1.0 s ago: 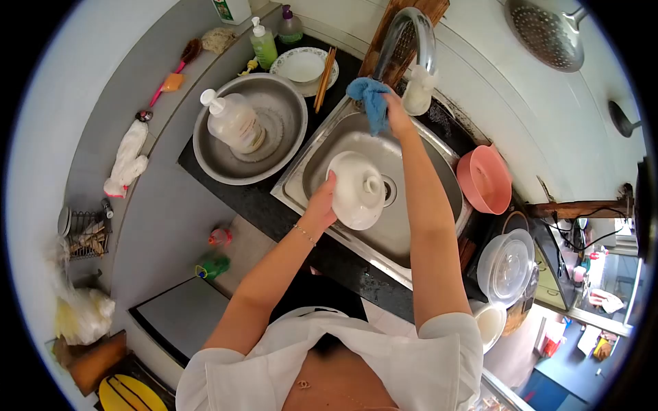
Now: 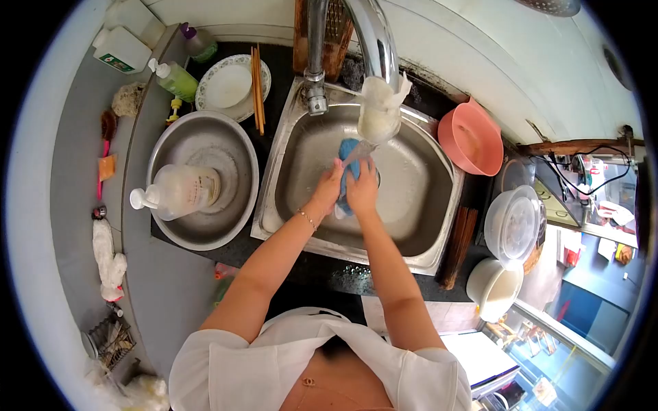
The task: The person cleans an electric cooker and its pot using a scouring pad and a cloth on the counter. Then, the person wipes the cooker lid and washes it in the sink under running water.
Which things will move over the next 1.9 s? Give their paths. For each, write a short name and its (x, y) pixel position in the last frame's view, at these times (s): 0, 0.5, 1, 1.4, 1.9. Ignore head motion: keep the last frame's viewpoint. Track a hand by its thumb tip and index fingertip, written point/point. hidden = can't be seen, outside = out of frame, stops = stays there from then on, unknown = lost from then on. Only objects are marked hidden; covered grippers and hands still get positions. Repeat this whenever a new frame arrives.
white ceramic cooker lid: (340, 190) (334, 193) (327, 158) (337, 161) (352, 193)
blue cloth: (351, 164) (340, 158) (341, 197) (357, 190) (382, 171)
left hand: (338, 157)/(351, 164) (342, 191)/(344, 181) (316, 156)/(323, 148) (317, 156)/(331, 149) (329, 186)/(342, 183)
right hand: (348, 169)/(358, 153) (339, 159)/(345, 145) (348, 188)/(346, 180) (344, 197)/(359, 184) (379, 160)/(368, 163)

